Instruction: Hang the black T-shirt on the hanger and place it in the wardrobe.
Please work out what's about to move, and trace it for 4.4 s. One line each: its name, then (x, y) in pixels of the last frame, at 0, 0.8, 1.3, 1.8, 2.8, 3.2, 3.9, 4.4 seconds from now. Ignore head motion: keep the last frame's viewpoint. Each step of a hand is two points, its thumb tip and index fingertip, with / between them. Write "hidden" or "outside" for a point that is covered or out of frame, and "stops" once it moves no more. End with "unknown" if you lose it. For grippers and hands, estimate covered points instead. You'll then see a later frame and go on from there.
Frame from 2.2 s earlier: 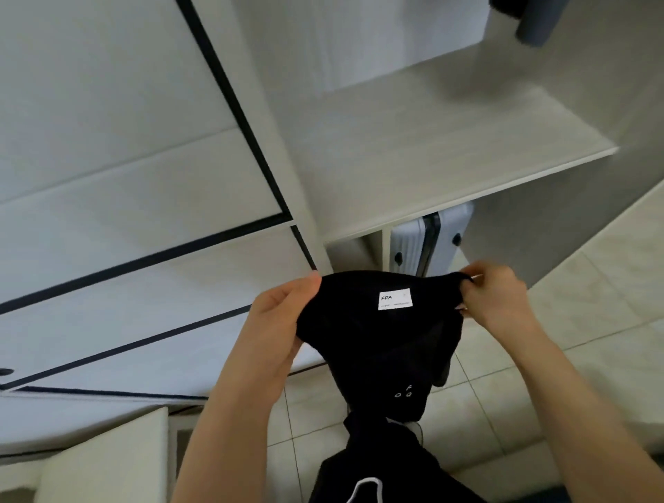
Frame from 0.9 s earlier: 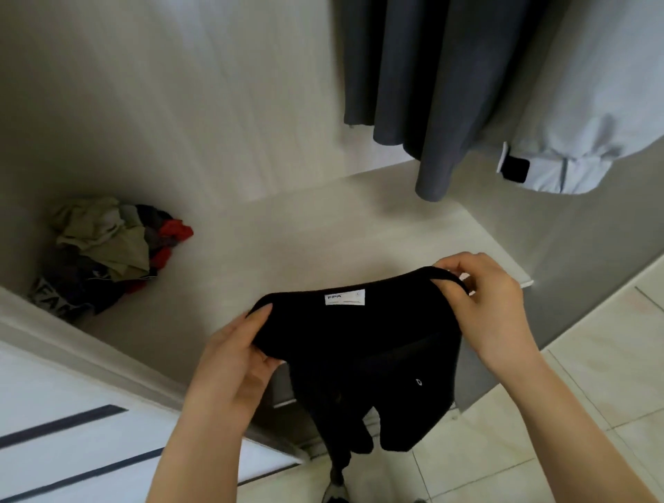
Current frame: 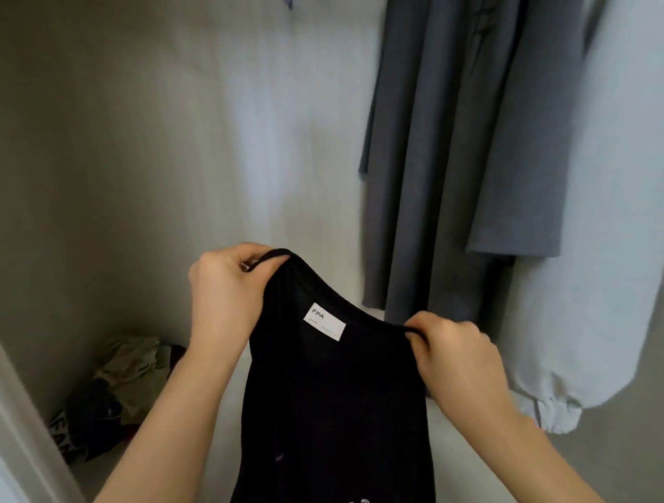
black long-sleeved T-shirt: (334, 394) (316, 245) (309, 202) (315, 188) (310, 182) (300, 205) (295, 299) (274, 353)
pale pink wire hanger: hidden outside outside outside outside outside (356, 105) (321, 195)
left hand: (282, 254)/(286, 254) (292, 103)/(286, 114) (298, 50)/(292, 62) (299, 57)/(292, 68) (295, 56)/(285, 68) (286, 72)/(275, 86) (275, 161)/(260, 173) (230, 233)/(216, 242)
right hand: (407, 327)/(402, 327) (390, 131)/(384, 132) outside outside outside outside (410, 113)/(383, 133) (404, 193)/(388, 216)

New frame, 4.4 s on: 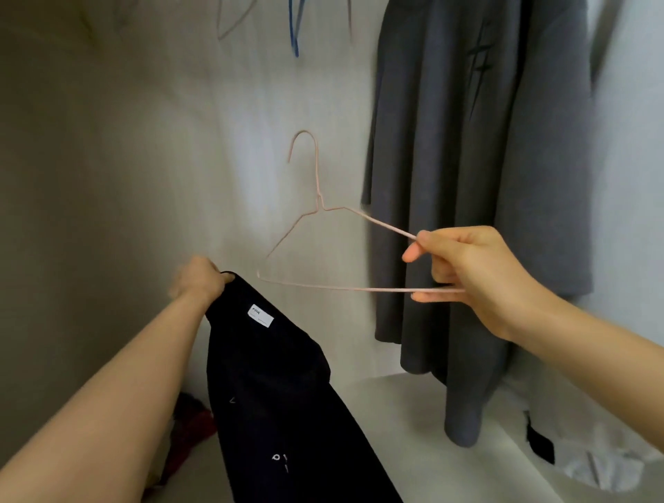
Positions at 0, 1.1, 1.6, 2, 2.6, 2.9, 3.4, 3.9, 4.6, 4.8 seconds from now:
black long-sleeved T-shirt: (285, 404) (294, 379) (290, 359) (281, 358) (271, 366) (268, 370) (296, 361) (313, 318) (324, 298) (316, 296)
pale pink wire hanger: (332, 244) (307, 260) (323, 224) (295, 222) (279, 211) (250, 217) (285, 202) (297, 136) (322, 110) (282, 103)
left hand: (234, 276)/(220, 287) (274, 219)/(265, 232) (297, 167)/(295, 182) (270, 173)/(272, 199) (257, 157)/(271, 180) (225, 162)/(230, 193) (273, 167)/(271, 190) (262, 133)/(240, 166) (232, 138)/(220, 166) (192, 133)/(191, 163)
right hand: (417, 233)/(403, 258) (387, 255)/(382, 283) (413, 236)/(404, 262) (404, 213)/(382, 255) (317, 335)/(325, 330) (363, 333)/(382, 330) (377, 230)/(388, 249) (379, 120)/(382, 148) (391, 114)/(391, 120) (382, 131)/(394, 110)

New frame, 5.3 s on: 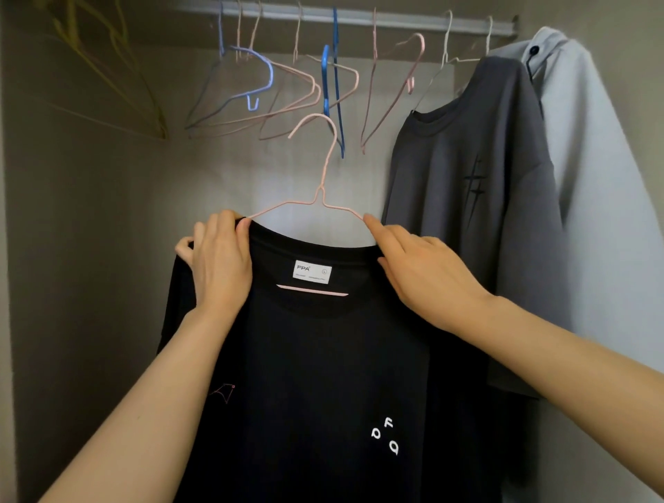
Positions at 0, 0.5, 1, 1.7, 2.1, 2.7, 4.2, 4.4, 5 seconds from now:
black long-sleeved T-shirt: (316, 373) (341, 372) (381, 363) (442, 325) (414, 293) (367, 268) (369, 230) (373, 236) (367, 268)
pale pink wire hanger: (317, 218) (336, 224) (382, 215) (443, 129) (436, 88) (405, 82) (392, 85) stops
left hand: (239, 220)/(239, 234) (279, 228)/(275, 243) (341, 234)/(343, 244) (419, 162)/(435, 150) (422, 210)/(404, 150) (378, 174)/(382, 181) (333, 201)/(341, 187) (336, 203)/(341, 197) (317, 271)/(318, 280)
right hand: (387, 262)/(373, 215) (390, 259)/(371, 265) (426, 251)/(408, 233) (453, 158)/(442, 147) (422, 118)/(422, 111) (401, 103)/(397, 96) (339, 104)/(368, 86) (335, 124)/(359, 86) (326, 217)/(327, 177)

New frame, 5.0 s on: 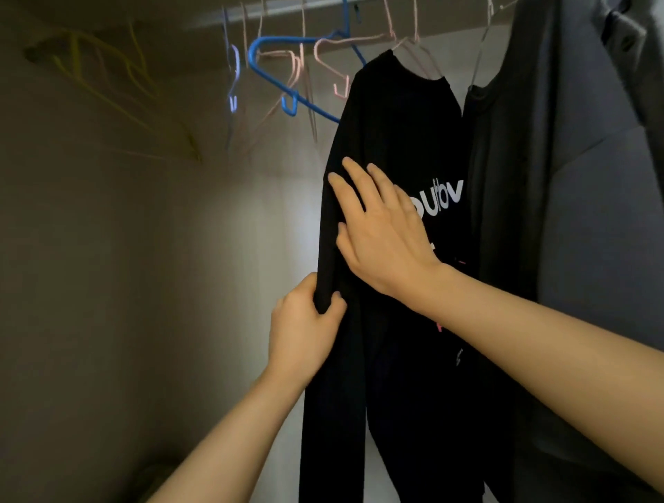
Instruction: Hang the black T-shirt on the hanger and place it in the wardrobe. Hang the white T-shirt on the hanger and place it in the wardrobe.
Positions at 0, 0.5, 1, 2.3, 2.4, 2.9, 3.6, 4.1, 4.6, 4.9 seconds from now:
black long-sleeved T-shirt: (392, 290) (449, 359) stops
left hand: (336, 292)/(337, 303) outside unknown
right hand: (343, 226)/(341, 178) (312, 462)/(286, 388) unknown

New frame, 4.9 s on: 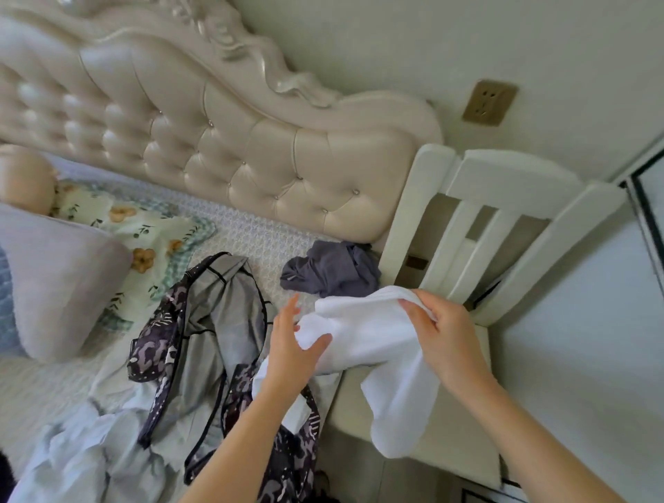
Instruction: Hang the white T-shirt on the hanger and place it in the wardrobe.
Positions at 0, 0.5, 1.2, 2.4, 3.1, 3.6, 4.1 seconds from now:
white T-shirt with blue print: (368, 347) (452, 411) outside outside hidden hidden hidden
left hand: (328, 332)/(299, 294) (410, 320)/(415, 331) outside outside unknown
right hand: (403, 301)/(399, 318) (594, 363)/(585, 402) outside unknown

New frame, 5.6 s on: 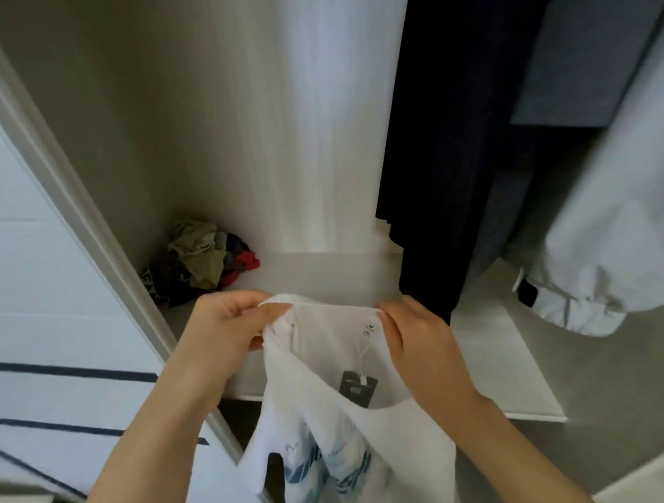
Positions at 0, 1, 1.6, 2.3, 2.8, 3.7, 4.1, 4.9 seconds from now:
white T-shirt with blue print: (348, 415) (306, 138) (293, 50) (290, 21) (285, 20) (291, 190) (283, 264) (283, 302)
pink wire hanger with small hooks: hidden outside outside outside outside outside (318, 87) (293, 115)
left hand: (282, 304)/(294, 312) outside outside outside outside outside/(238, 3) (232, 108)/(232, 126) (216, 157)/(208, 168)
right hand: (387, 320)/(379, 324) outside outside outside outside outside (388, 99)/(374, 107) (412, 99)/(403, 131)

